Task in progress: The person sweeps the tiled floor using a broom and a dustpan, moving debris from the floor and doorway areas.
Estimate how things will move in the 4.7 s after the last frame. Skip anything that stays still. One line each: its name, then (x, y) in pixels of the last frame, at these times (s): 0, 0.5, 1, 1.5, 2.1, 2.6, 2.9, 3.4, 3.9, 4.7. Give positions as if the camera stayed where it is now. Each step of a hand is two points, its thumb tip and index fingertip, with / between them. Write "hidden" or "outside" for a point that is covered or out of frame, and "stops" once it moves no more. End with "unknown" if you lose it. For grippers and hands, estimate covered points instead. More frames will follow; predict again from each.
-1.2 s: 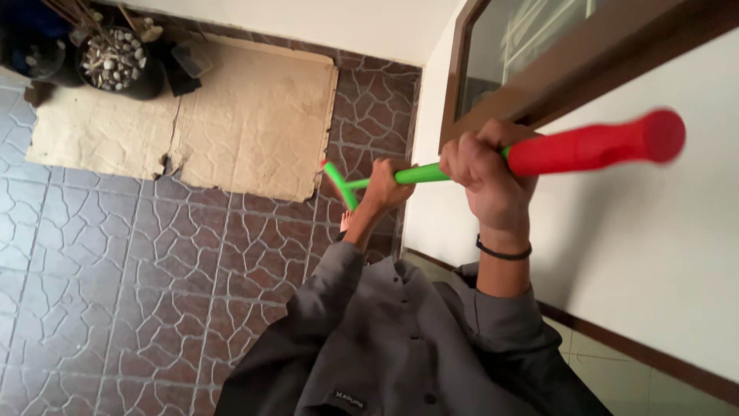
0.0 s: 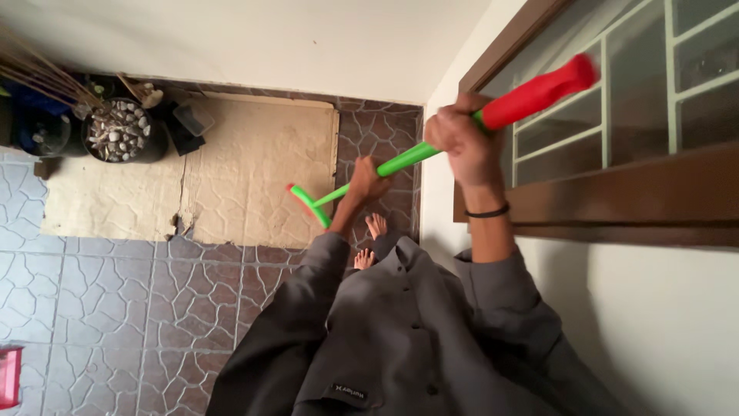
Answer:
green broom with red grip: (398, 163) (391, 90) (339, 97) (320, 39) (259, 44) (203, 77) (195, 27) (178, 33) (135, 58) (9, 12)
left hand: (390, 172)/(382, 176) (404, 108)/(397, 104) (339, 127)/(335, 130) (331, 72)/(324, 78) (280, 69)/(279, 69) (225, 97)/(225, 103) (234, 50)/(234, 51) (218, 58)/(211, 48) (167, 84)/(167, 88) (63, 33)/(80, 47)
right hand: (445, 111)/(455, 133) (389, 78)/(411, 89) outside/(367, 19) outside outside outside outside outside outside outside

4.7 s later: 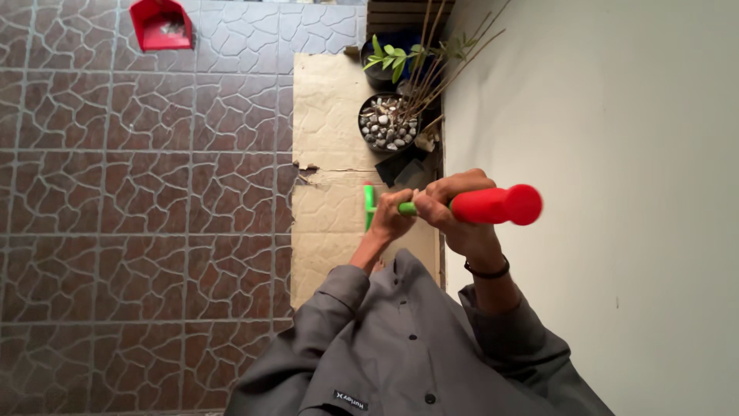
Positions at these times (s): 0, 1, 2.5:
green broom with red grip: (408, 208) (340, 122) (319, 9)
left hand: (419, 196)/(410, 206) (361, 132)/(364, 129) (336, 45)/(336, 45)
right hand: (418, 199)/(437, 219) (313, 68)/(322, 87) outside

